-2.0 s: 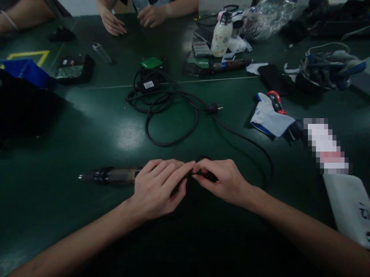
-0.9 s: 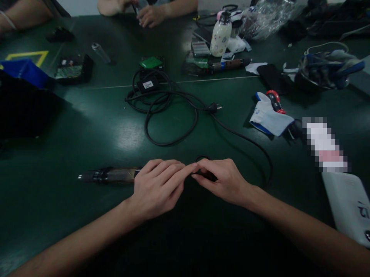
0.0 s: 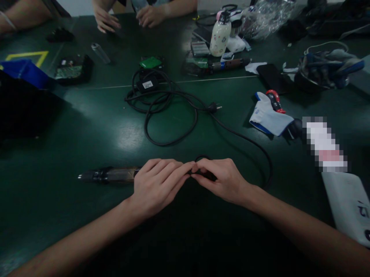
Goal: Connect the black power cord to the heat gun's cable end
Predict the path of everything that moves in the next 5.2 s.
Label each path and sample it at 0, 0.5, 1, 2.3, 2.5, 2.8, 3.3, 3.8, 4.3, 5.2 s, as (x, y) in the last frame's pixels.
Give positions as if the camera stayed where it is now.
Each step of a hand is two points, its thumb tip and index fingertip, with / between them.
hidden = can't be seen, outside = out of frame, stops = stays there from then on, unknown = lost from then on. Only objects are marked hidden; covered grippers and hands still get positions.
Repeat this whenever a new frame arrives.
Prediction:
black and brown heat gun: (131, 176) (130, 176) (130, 173) (25, 164) (26, 163) (36, 161) (84, 157) (135, 169) (134, 168) (128, 152)
black power cord: (232, 132) (231, 132) (231, 133) (176, 142) (176, 139) (178, 138) (205, 143) (208, 144) (221, 145) (240, 128)
left hand: (184, 175)/(194, 163) (182, 177)/(192, 171) (179, 175)/(188, 171) (72, 115)/(66, 108) (73, 117)/(69, 111) (100, 123)/(87, 108) (147, 146)/(137, 146) (187, 188)/(180, 188) (183, 181)/(182, 176) (173, 161)/(175, 146)
right hand: (196, 176)/(195, 173) (195, 177)/(193, 171) (196, 173)/(194, 169) (207, 158)/(201, 149) (207, 159)/(200, 150) (206, 159)/(200, 151) (214, 151)/(207, 147) (222, 145)/(212, 141) (263, 132)/(254, 132) (207, 158)/(210, 157)

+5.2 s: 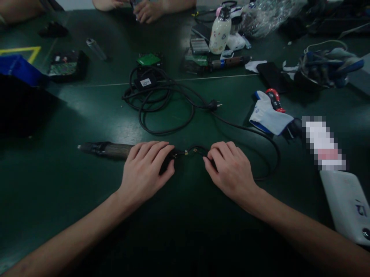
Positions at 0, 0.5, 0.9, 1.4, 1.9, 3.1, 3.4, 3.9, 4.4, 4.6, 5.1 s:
black and brown heat gun: (125, 152) (124, 152) (130, 154) (137, 170) (137, 171) (136, 165) (136, 163) stops
black power cord: (240, 127) (233, 133) (227, 135) (227, 135) (231, 133) (231, 133) (230, 132) stops
left hand: (172, 161)/(174, 146) (170, 160)/(175, 147) (173, 170)/(178, 159) (185, 187)/(189, 175) (182, 187)/(189, 175) (186, 174)/(192, 165) (187, 171)/(192, 162) stops
right hand: (207, 158)/(210, 157) (187, 201)/(185, 201) (198, 212)/(193, 210) (200, 200)/(196, 199) (202, 196)/(204, 197) (199, 177)/(205, 183) (197, 175)/(203, 181) (198, 172)/(205, 180) (202, 171)/(201, 169) stops

